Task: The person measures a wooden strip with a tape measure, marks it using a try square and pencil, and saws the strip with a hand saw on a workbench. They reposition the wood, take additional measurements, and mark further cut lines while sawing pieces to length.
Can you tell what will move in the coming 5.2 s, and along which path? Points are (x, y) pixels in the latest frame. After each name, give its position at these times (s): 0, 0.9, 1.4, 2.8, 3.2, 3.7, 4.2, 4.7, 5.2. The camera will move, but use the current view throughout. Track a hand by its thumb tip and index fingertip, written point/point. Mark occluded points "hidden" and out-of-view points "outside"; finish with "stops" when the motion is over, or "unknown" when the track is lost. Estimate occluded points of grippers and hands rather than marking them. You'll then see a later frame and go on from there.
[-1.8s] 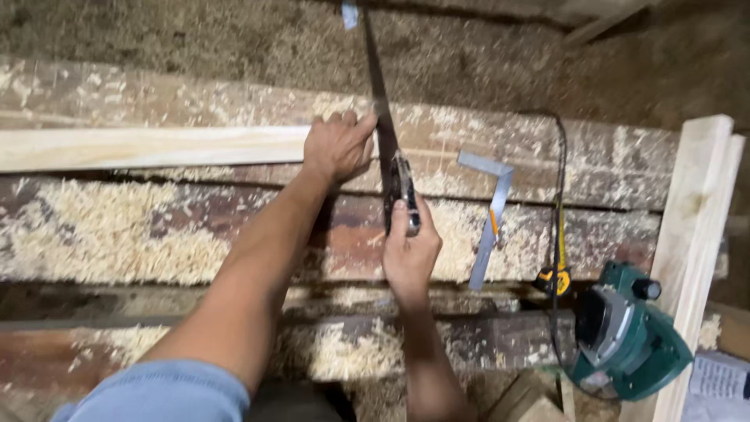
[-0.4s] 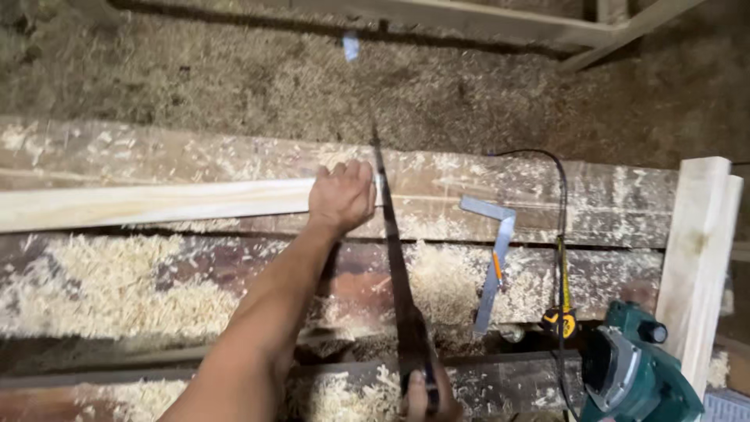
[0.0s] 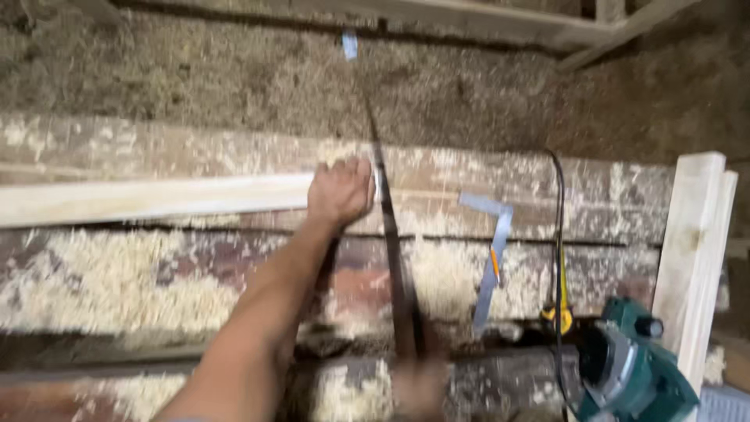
pale wooden strip: (182, 197) (174, 197) (166, 197) (179, 195) (186, 195) (224, 192) (189, 199) (187, 198) (183, 194)
hand saw: (395, 252) (395, 277) (391, 263) (377, 135) (382, 177) (382, 155) (378, 141) (378, 170) (386, 232)
right hand: (402, 271)/(401, 253) (405, 295)/(397, 288) (405, 296)/(397, 286) (391, 248)/(385, 238) (393, 253)/(384, 241) (390, 240)/(393, 224) (387, 236)/(387, 223) (391, 264)/(391, 255) (395, 302)/(389, 289)

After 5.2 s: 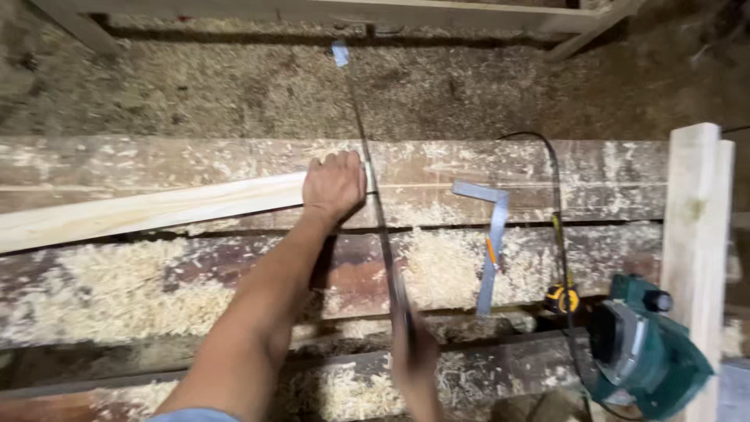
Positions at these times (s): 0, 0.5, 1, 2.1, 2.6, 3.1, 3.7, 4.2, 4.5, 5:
pale wooden strip: (182, 205) (188, 203) (188, 179) (200, 195) (173, 191) stops
hand saw: (383, 229) (385, 247) (384, 230) (406, 188) stops
yellow and black tape measure: (561, 299) (561, 299) (561, 299) (561, 299) (561, 299) (561, 291) (487, 295) (309, 260) (136, 221) outside
orange pencil: (491, 251) (491, 251) (491, 251) (491, 251) (502, 258) (558, 339) (523, 281) (434, 261) (382, 224) hidden
left hand: (362, 170)/(351, 167) (360, 166)/(350, 165) (359, 164)/(352, 164) (370, 213)/(362, 189) (470, 266)/(469, 256) (553, 304)/(544, 261) (486, 296)/(482, 274) (319, 250)/(316, 237) (153, 212)/(173, 197) (9, 219)/(26, 199)
right hand: (398, 298)/(392, 286) (401, 304)/(402, 287) (396, 293)/(394, 274) (364, 286)/(363, 277) (487, 258)/(493, 257) (528, 334)/(533, 321) (505, 259)/(489, 261) (414, 224)/(407, 225) (367, 195)/(371, 202) (226, 240)/(230, 196)

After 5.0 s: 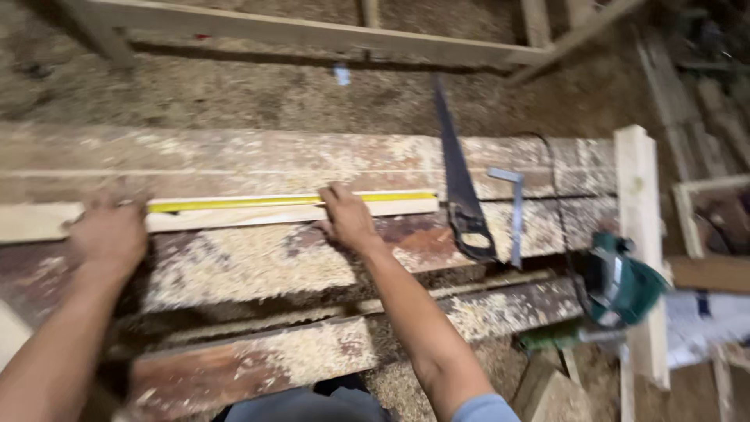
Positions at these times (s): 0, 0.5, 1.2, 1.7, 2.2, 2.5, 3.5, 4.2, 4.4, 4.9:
yellow and black tape measure: (135, 210) (147, 205) (111, 211) (98, 205) (94, 206) (108, 203) (104, 208) (98, 202) (92, 202) (239, 255)
orange pencil: hidden hidden (282, 188) (213, 195) (209, 197) (214, 184) (206, 197) (248, 208) hidden hidden
left hand: (139, 210)/(144, 195) (148, 201)/(151, 189) (122, 202)/(132, 192) (150, 212)/(150, 176) (139, 219)/(149, 176) (136, 205)/(152, 176) (136, 217)/(151, 181) (130, 209)/(139, 178) (124, 206)/(126, 190) (263, 239)/(254, 252)
right hand: (315, 225)/(319, 188) (383, 205)/(393, 171) (277, 189)/(274, 183) (224, 185)/(217, 187) (221, 188)/(212, 188) (222, 179)/(213, 179) (198, 198)/(195, 200) (266, 188)/(247, 201) (300, 201)/(284, 207) (399, 189)/(387, 190)

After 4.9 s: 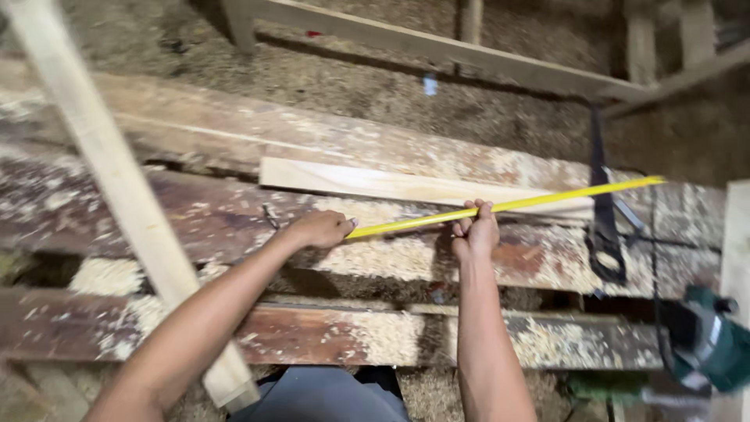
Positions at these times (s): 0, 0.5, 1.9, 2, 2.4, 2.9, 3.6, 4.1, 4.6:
pale wooden strip: (428, 189) (428, 189) (403, 32) (414, 45) (516, 78) (393, 179) (430, 182) (425, 176) (390, 147)
yellow and black tape measure: (336, 232) (397, 243) (286, 234) stops
metal try square: (630, 220) (630, 220) (630, 220) (630, 220) (630, 220) (630, 220) (630, 220) (616, 242) (595, 203)
left hand: (356, 223)/(342, 234) (400, 235)/(389, 224) (369, 182)/(355, 152) (419, 143)/(382, 109) (438, 158)/(444, 94) (399, 197)/(422, 168) (462, 207)/(483, 181) (479, 213)/(490, 182) (478, 185)/(484, 159)
right hand: (491, 201)/(478, 199) (495, 208)/(487, 209) (437, 164)/(457, 151) (412, 162)/(436, 150) (494, 154)/(479, 143) (540, 241)/(540, 240) (591, 247)/(603, 253) (585, 278)/(593, 276) (567, 245)/(556, 244)

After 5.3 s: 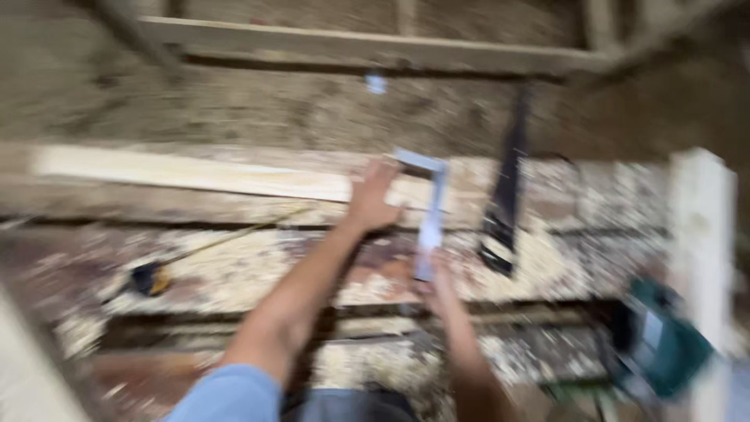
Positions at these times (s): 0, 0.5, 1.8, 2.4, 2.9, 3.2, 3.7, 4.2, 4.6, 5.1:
pale wooden strip: (229, 178) (289, 188) (289, 187) (314, 190) (335, 188) (325, 188) (264, 175) (278, 176) (294, 176) (287, 178)
hand saw: (507, 188) (507, 188) (507, 188) (507, 188) (507, 188) (515, 189) (520, 193) (453, 208) (460, 212) (456, 176)
metal try square: (435, 202) (421, 217) (423, 219) (421, 214) (567, 239) (562, 248) stops
orange pencil: hidden (449, 278) (438, 211) (415, 232) (495, 253) (543, 266) stops
left hand: (406, 204)/(400, 166) (406, 191)/(403, 171) (415, 193)/(408, 175) (415, 193)/(410, 168) (470, 244)/(478, 219) (433, 225)/(436, 190) (421, 199)/(417, 167) (421, 179)/(420, 168) stops
right hand: (435, 248)/(426, 252) (429, 274)/(432, 267) (433, 208)/(430, 207) (411, 242)/(410, 241) (540, 259)/(541, 261) (472, 258)/(479, 255) (503, 247)/(505, 249) (453, 286)/(449, 272) (457, 280)/(445, 273) (456, 243)/(448, 237)

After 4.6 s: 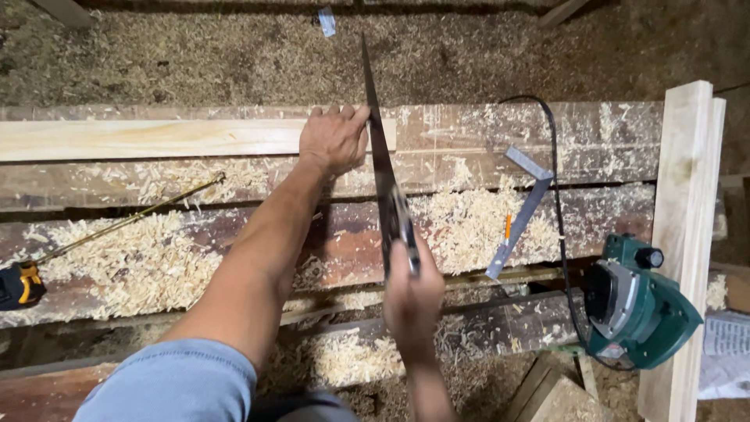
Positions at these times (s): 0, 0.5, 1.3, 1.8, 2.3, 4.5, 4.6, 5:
pale wooden strip: (193, 137) (184, 139) (201, 140) (189, 144) (180, 143) (174, 146) (182, 145) (175, 144)
hand saw: (384, 170) (377, 123) (374, 89) (374, 114) (381, 205) (380, 202) (366, 87) (364, 93)
left hand: (363, 133)/(360, 117) (365, 134)/(364, 117) (365, 138)/(357, 127) (364, 141)/(355, 132) stops
right hand: (400, 253)/(389, 245) (395, 209)/(388, 202) (388, 165)/(379, 174) (387, 182)/(384, 181) (390, 237)/(385, 217) (381, 229)/(382, 219) (384, 200)/(376, 203) (375, 190)/(371, 184)

